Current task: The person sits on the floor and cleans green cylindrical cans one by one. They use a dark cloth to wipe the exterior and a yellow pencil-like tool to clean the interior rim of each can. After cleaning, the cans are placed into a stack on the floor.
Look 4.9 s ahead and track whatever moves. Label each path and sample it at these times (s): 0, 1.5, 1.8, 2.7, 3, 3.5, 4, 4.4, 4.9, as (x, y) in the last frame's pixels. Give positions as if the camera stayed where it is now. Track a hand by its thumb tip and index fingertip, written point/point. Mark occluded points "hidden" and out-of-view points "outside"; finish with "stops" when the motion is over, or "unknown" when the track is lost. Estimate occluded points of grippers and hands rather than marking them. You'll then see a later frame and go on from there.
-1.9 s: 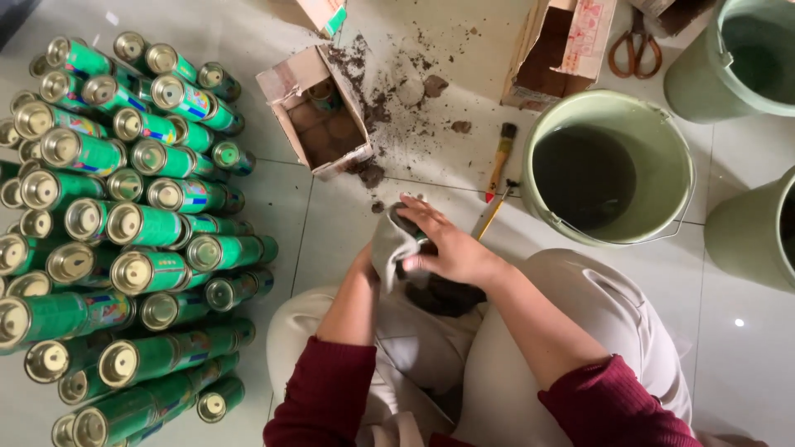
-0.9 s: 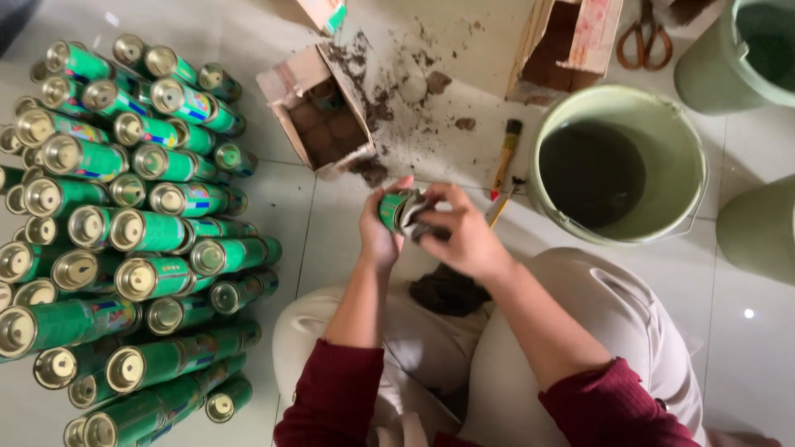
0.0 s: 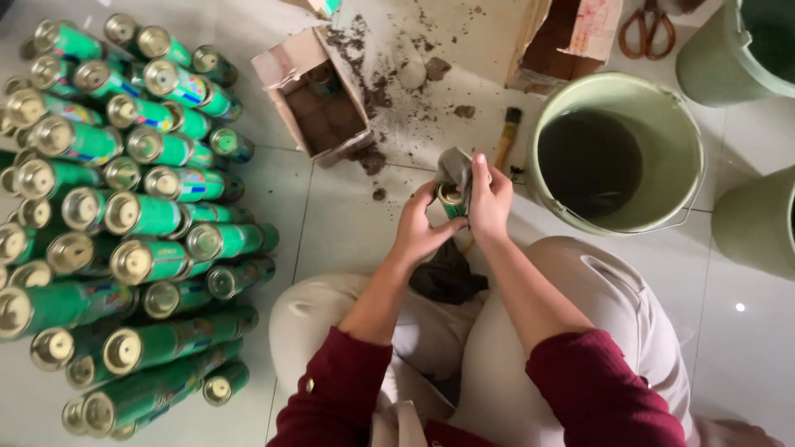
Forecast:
light gray cloth: (457, 170) (266, 438) (234, 433) (244, 404) (232, 394) (250, 316) (468, 185) (428, 198) (431, 200)
green can: (452, 200) (216, 437) (219, 438) (203, 407) (204, 412) (203, 403) stops
left hand: (471, 222)/(450, 181) outside outside (206, 421)/(164, 431) (210, 423)/(158, 436) (228, 415)/(221, 416) (350, 122)/(350, 108) (319, 87)/(312, 82) (333, 81)/(324, 100)
right hand: (481, 156)/(470, 173) (215, 397)/(224, 410) (208, 397)/(206, 421) (231, 381)/(250, 382) (249, 366)/(240, 387) (273, 290)/(248, 305) (487, 166)/(466, 174) (450, 176)/(426, 189) (451, 174)/(430, 185)

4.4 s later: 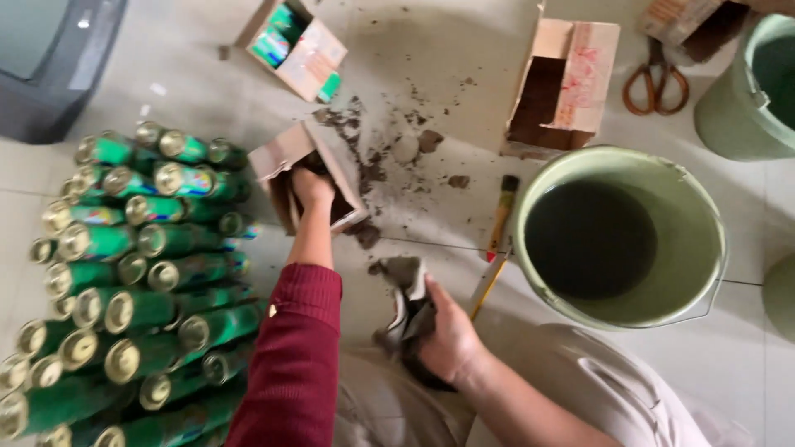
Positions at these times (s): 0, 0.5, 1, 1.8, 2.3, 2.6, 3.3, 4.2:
light gray cloth: (405, 302) (399, 312) (426, 314) (455, 353) stops
green can: (318, 184) (322, 187) (327, 230) (366, 299) (367, 277) (369, 271) (375, 274) (385, 281)
thin yellow brush: (488, 286) (488, 286) (493, 272) (502, 248) (457, 265) (458, 258) (444, 273) (449, 269)
left hand: (323, 172)/(317, 167) (324, 177)/(321, 190) (305, 221)/(339, 225) (389, 300)/(355, 278) (386, 283)/(357, 259) (390, 283)/(358, 255) (392, 285)/(367, 255) (406, 292)/(379, 259)
right hand: (426, 278)/(404, 291) (429, 275)/(409, 285) (460, 268)/(436, 267) (486, 281)/(492, 283) (450, 274)/(432, 259) (442, 262)/(433, 252) (424, 269)/(412, 289) (424, 262)/(414, 283)

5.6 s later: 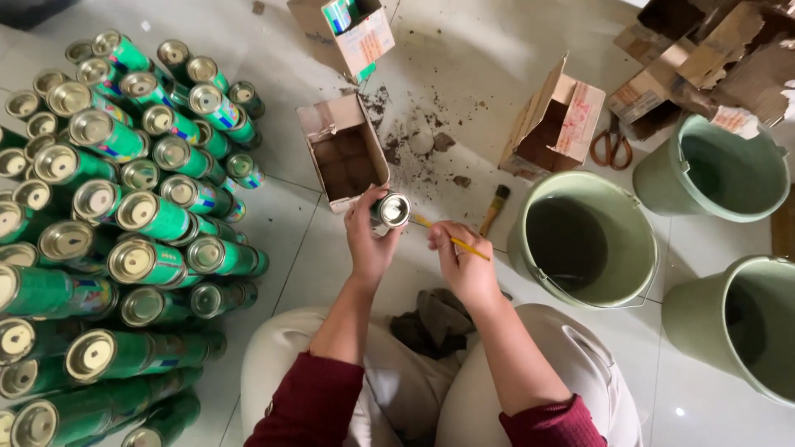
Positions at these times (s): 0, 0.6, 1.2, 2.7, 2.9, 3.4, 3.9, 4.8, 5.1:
dark cloth: (415, 334) (415, 334) (415, 334) (396, 250) (395, 261) (430, 245) (404, 232) (435, 252) (421, 252)
thin yellow brush: (450, 238) (500, 235) (460, 234) hidden (515, 233) stops
left hand: (407, 220)/(386, 197) (385, 201)/(401, 214) (373, 199)/(402, 211) (396, 241)/(408, 250) (410, 247)/(415, 246) (393, 234)/(385, 218) (385, 227)/(399, 221) (415, 228)/(437, 231) (383, 230)/(416, 242)
right hand: (437, 228)/(428, 243) (486, 222)/(465, 236) (446, 228)/(432, 237) (452, 230)/(475, 199) (412, 232)/(435, 212) (458, 209)/(426, 228) (393, 246)/(415, 228) (440, 221)/(446, 240) (415, 230)/(439, 242)

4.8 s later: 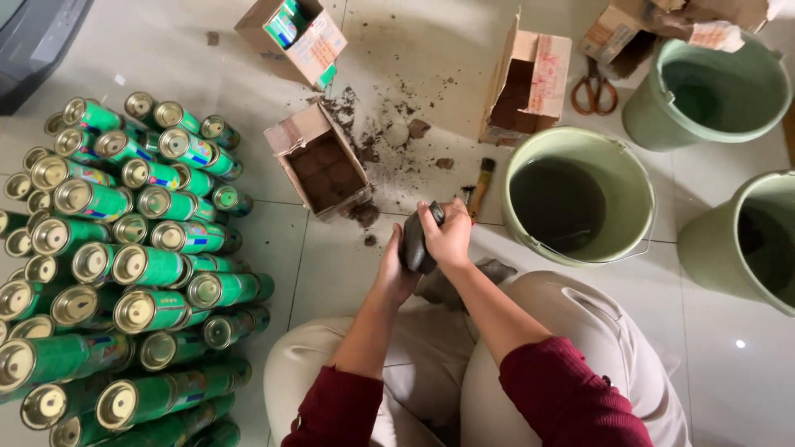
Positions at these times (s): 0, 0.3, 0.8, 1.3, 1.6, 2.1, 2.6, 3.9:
dark cloth: (419, 240) (400, 243) (401, 233) (468, 203) (413, 218) (419, 243) (436, 229) (422, 225)
green can: hidden hidden (397, 260) (398, 245) (375, 239) (378, 251) (399, 239) (390, 223)
left hand: (398, 220)/(422, 217) (370, 227)/(406, 232) (373, 220)/(409, 221) (374, 216)/(400, 214) (354, 222)/(375, 219) (350, 227)/(376, 230) (402, 235)/(397, 233) (395, 228)/(377, 211)
right hand: (420, 207)/(431, 225) (391, 223)/(420, 229) (397, 225)/(422, 235) (455, 195)/(462, 190) (383, 255)/(392, 231) (389, 266)/(414, 253) (415, 255)/(435, 235) (398, 212)/(398, 223)

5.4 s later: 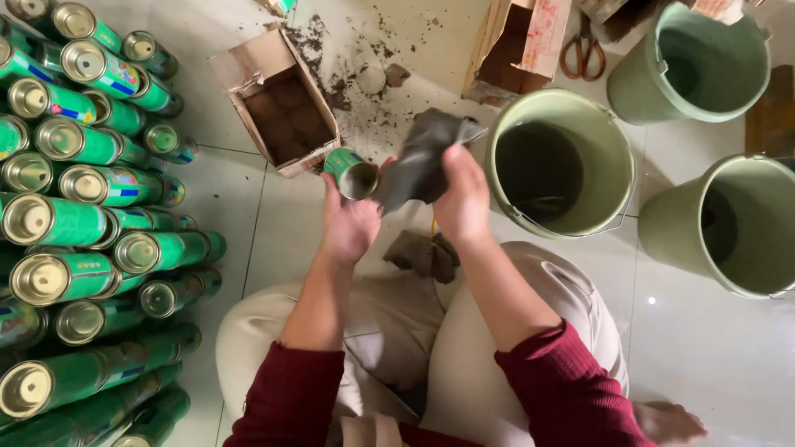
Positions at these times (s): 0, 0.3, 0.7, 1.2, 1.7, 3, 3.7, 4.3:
dark cloth: (425, 159) (365, 186) (408, 169) (394, 160) (439, 217) outside (211, 434) (220, 383)
green can: (352, 173) (376, 187) (408, 206) (374, 193) (345, 250) outside hidden hidden
left hand: (326, 172)/(379, 163) (399, 205)/(391, 177) (427, 224)/(398, 187) (390, 196)/(373, 172) (389, 267)/(354, 232) outside outside (235, 439)/(228, 419)
right hand: (448, 154)/(433, 160) (382, 186)/(369, 144) (425, 169)/(410, 169) (410, 186)/(404, 169) (467, 179)/(454, 202) (193, 440)/outside (204, 400)/(187, 420) (218, 357)/(198, 370)

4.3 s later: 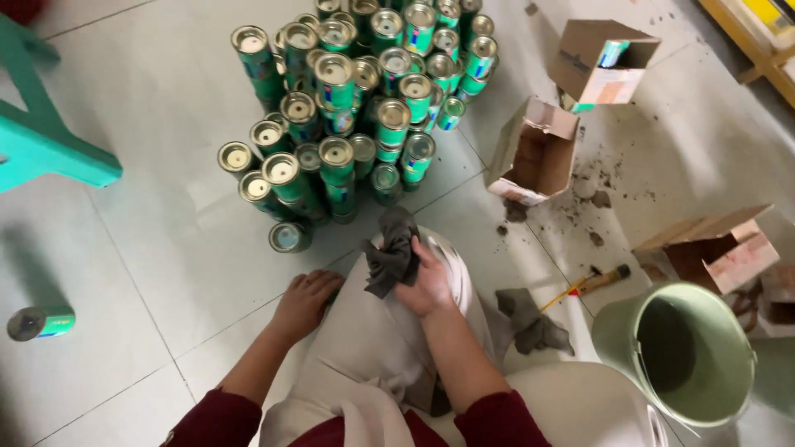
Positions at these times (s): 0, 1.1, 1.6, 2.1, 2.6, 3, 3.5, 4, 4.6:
dark cloth: (391, 252) (417, 262) (576, 309) (493, 290) (535, 270) (621, 141) (637, 54) (643, 67) (632, 152)
cardboard box containing green cans: (602, 65) (602, 65) (602, 65) (602, 65) (602, 65) (602, 65) (606, 54) (614, 64) (611, 132)
left hand: (326, 297)/(343, 280) (290, 294)/(292, 281) (378, 287)/(381, 268) (398, 277)/(403, 262) (496, 192)/(495, 167) (502, 198)/(501, 171) (509, 191)/(507, 171) stops
right hand: (411, 237)/(386, 233) (451, 253)/(431, 240) (628, 296)/(602, 274) (525, 274)/(511, 267) (572, 260)/(542, 252) (608, 148)/(632, 131) (618, 78)/(622, 72) (626, 97)/(635, 76) (605, 167)/(614, 164)

